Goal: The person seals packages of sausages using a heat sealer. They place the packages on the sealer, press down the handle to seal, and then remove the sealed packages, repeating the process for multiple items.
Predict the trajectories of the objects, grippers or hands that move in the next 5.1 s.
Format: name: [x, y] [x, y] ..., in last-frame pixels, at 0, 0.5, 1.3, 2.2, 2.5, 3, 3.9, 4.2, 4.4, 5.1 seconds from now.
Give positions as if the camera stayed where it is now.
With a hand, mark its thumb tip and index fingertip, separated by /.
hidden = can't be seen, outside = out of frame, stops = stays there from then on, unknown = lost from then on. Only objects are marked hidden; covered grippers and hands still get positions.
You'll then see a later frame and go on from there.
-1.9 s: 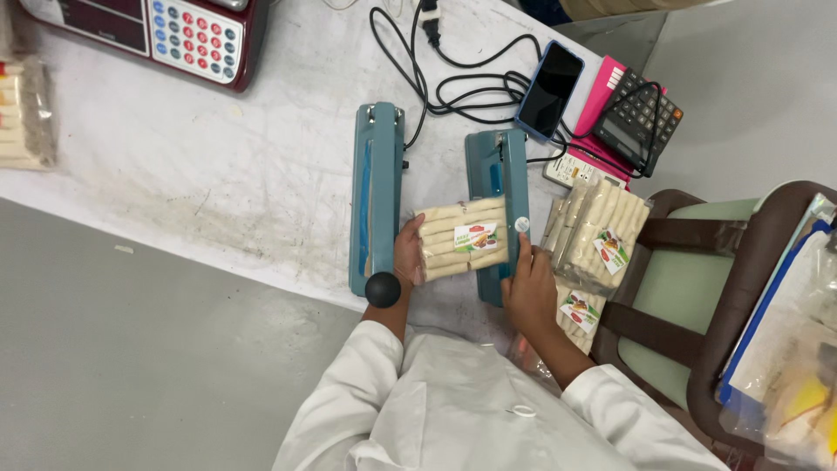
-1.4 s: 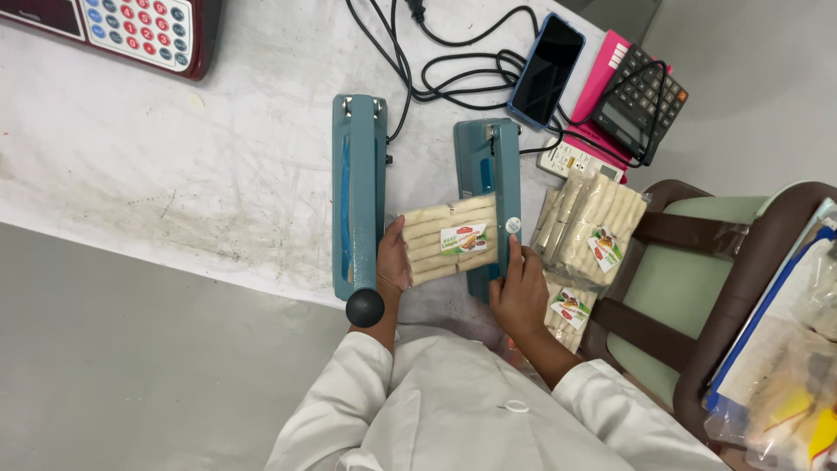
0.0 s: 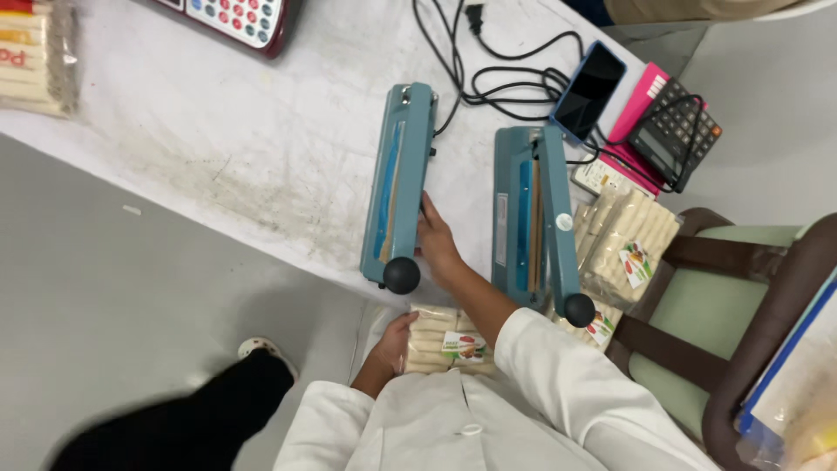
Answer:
teal heat sealer with black knob: [399, 186] [360, 145] stops
teal heat sealer with round white sticker: [534, 220] [534, 220] [521, 213] [520, 217] [514, 216] [529, 218] [529, 218] [529, 218] [529, 218] [513, 217]
clear pack of rolls, central label: [447, 343] [415, 347] [397, 303] [402, 285] [437, 295] [462, 347] [433, 332] [420, 321] [402, 322] [381, 314]
left hand: [421, 320]/[450, 326] [393, 327]/[420, 329] [352, 288]/[382, 284] [358, 258]/[388, 258] [399, 258]/[433, 256] [415, 325]/[467, 310] [352, 312]/[408, 306] [347, 286]/[400, 289] [358, 286]/[407, 296] [326, 293]/[374, 277]
right hand: [415, 221]/[423, 200] [366, 194]/[383, 160] [505, 311]/[504, 313] [541, 280]/[536, 265] [523, 299]/[512, 287] [507, 356]/[500, 343] [503, 330]/[495, 317] [482, 327]/[488, 328] [470, 337]/[468, 331] [515, 267]/[543, 241]

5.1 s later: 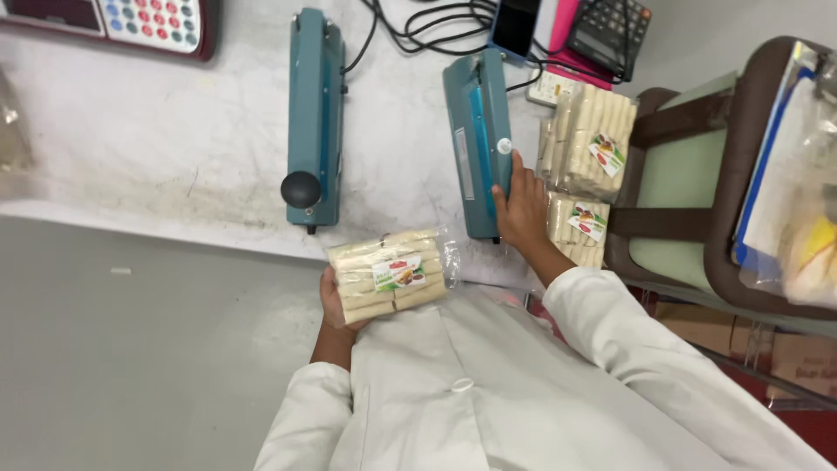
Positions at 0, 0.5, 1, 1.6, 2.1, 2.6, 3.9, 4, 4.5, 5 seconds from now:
clear pack of rolls, central label: [388, 275] [440, 186] [448, 167] [447, 164] [446, 160] [448, 165] [449, 168] [445, 170] [426, 203] [419, 221]
clear pack of rolls, label at end: [578, 233] [578, 233] [578, 233] [578, 233] [578, 233] [578, 233] [578, 233] [578, 233] [574, 250] [595, 281]
left hand: [330, 269]/[371, 245] [395, 170]/[444, 161] [411, 151]/[447, 144] [405, 146]/[444, 140] [406, 141]/[444, 140] [409, 147]/[444, 143] [411, 146]/[444, 142] [405, 152]/[443, 151] [397, 183]/[428, 188] [373, 246]/[370, 225]
right hand: [498, 190]/[516, 157] [525, 196]/[529, 154] [512, 205]/[517, 161] [501, 202]/[509, 163] [526, 200]/[525, 155] [502, 202]/[512, 161] [537, 186]/[546, 151] [584, 179]/[585, 160] [582, 300]/[568, 310] [656, 320]/[643, 332]

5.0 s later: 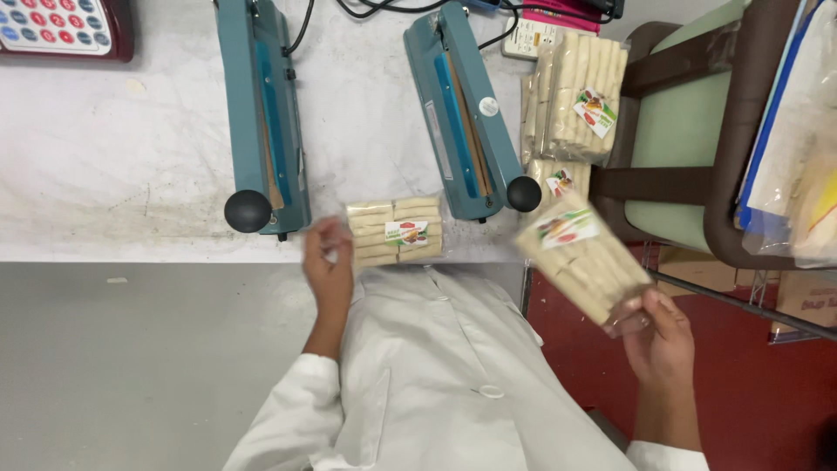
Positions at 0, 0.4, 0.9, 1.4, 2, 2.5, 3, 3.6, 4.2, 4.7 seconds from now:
clear pack of rolls, label at end: [585, 259] [455, 203] [422, 160] [418, 155] [417, 152] [418, 154] [410, 134] [409, 132] [406, 131] [414, 133]
left hand: [346, 250]/[338, 229] [421, 192]/[439, 195] [381, 141]/[411, 137] [380, 133]/[410, 132] [377, 129]/[409, 128] [377, 131]/[407, 128] [366, 110]/[401, 111] [369, 106]/[400, 108] [371, 104]/[403, 107] [369, 116]/[397, 113]
right hand: [649, 299]/[636, 312] [525, 181]/[517, 183] [498, 184]/[505, 127] [481, 186]/[489, 138] [482, 187]/[491, 134] [586, 225]/[590, 219] [479, 177]/[481, 128] [475, 172]/[480, 126] [472, 172]/[482, 129] [583, 210]/[574, 207]

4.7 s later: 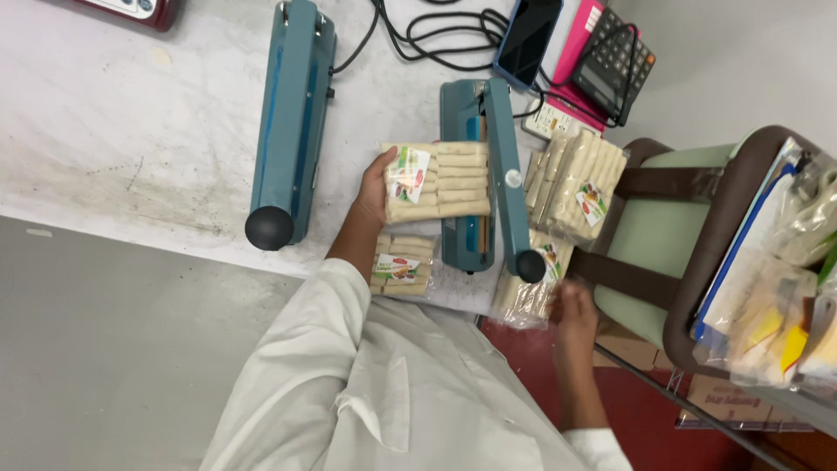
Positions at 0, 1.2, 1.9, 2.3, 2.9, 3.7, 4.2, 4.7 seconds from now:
clear pack of rolls, label at end: [438, 181] [409, 279] [437, 206] [435, 204] [434, 204] [435, 220] [394, 262] [397, 264]
clear pack of rolls, diagonal label: [534, 284] [534, 284] [534, 284] [534, 284] [534, 284] [534, 284] [544, 276] [529, 334]
left hand: [404, 156]/[429, 159] [366, 248]/[403, 239] [410, 176]/[438, 183] [408, 177]/[435, 182] [408, 176]/[435, 180] [403, 197]/[424, 202] [370, 268]/[341, 227] [443, 297]/[457, 313]
right hand: [572, 293]/[564, 287] [484, 315]/[487, 315] [491, 244]/[509, 205] [490, 245]/[502, 208] [491, 244]/[501, 209] [549, 332]/[540, 333] [532, 319]/[515, 323] [567, 396]/[576, 401]

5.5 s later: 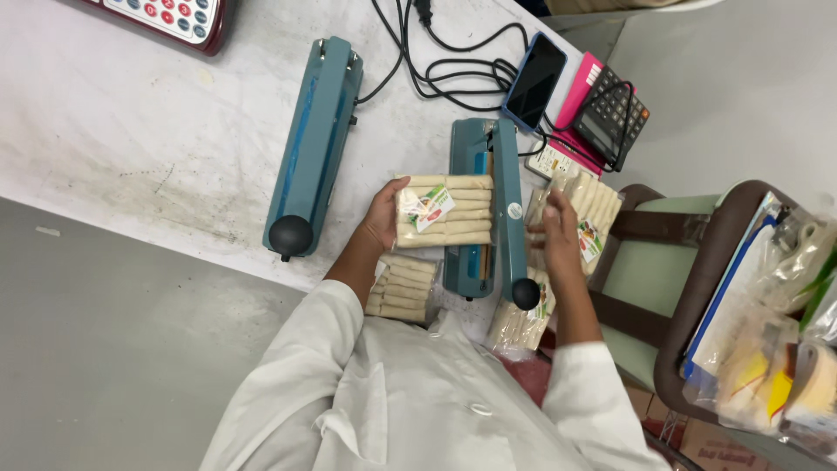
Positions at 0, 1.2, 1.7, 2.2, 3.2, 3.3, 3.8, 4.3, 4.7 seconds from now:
clear pack of rolls, diagonal label: [443, 212] [439, 197] [437, 197] [437, 210] [395, 278] [396, 280] [394, 281] [389, 289] [408, 266]
clear pack of rolls, label at end: [524, 317] [524, 317] [524, 317] [524, 317] [524, 317] [524, 317] [524, 317] [499, 328] [422, 302]
left hand: [411, 186]/[439, 194] [421, 173]/[443, 183] [421, 175]/[444, 186] [406, 195]/[427, 201] [370, 247]/[384, 250] [369, 249]/[384, 250] [364, 249]/[381, 251] [363, 266]/[369, 270] [356, 278]/[414, 285]
right hand: [554, 215]/[559, 197] [489, 262]/[512, 220] [486, 264]/[510, 226] [572, 292]/[575, 280] [426, 320]/[426, 318] [429, 322]/[432, 320] [435, 315]/[428, 315] [486, 374]/[490, 375] [492, 361]/[493, 361]

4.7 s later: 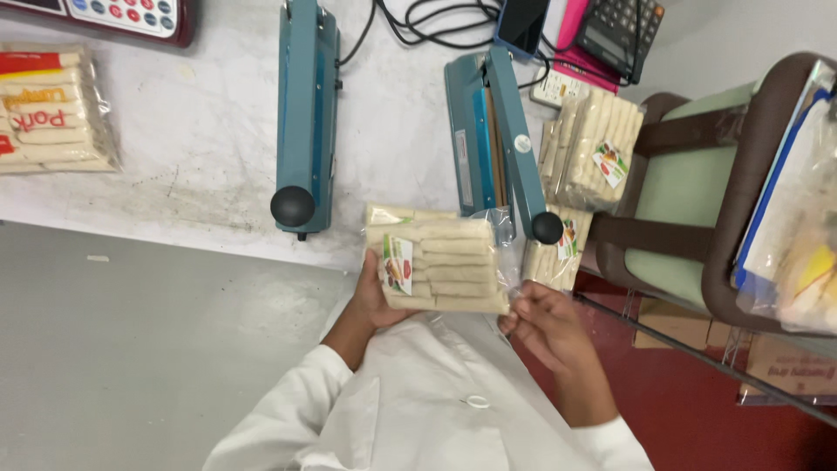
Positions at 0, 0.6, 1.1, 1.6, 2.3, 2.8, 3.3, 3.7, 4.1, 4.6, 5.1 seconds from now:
clear pack of rolls, label at end: [441, 266] [441, 152] [440, 150] [440, 150] [439, 147] [438, 145] [439, 153] [414, 241] [416, 242] [429, 252] [429, 252]
clear pack of rolls, slanted label: [556, 249] [556, 249] [556, 249] [556, 249] [556, 249] [556, 249] [556, 249] [556, 249] [567, 248] [561, 288] [463, 169]
left hand: [370, 253]/[430, 251] [411, 148]/[444, 151] [415, 142]/[445, 149] [387, 130]/[433, 134] [393, 127]/[435, 135] [396, 126]/[435, 132] [403, 140]/[434, 143] [402, 240]/[397, 246] [401, 250]/[364, 215] [447, 256]/[429, 230] [432, 159]/[448, 164]
right hand: [519, 310]/[520, 310] [556, 173]/[562, 149] [499, 213]/[515, 174] [499, 211]/[513, 174] [499, 210]/[515, 172] [501, 210]/[516, 173] [580, 207]/[581, 187] [557, 292]/[544, 304] [560, 297]/[548, 304] [616, 327]/[604, 329] [527, 170]/[529, 147]

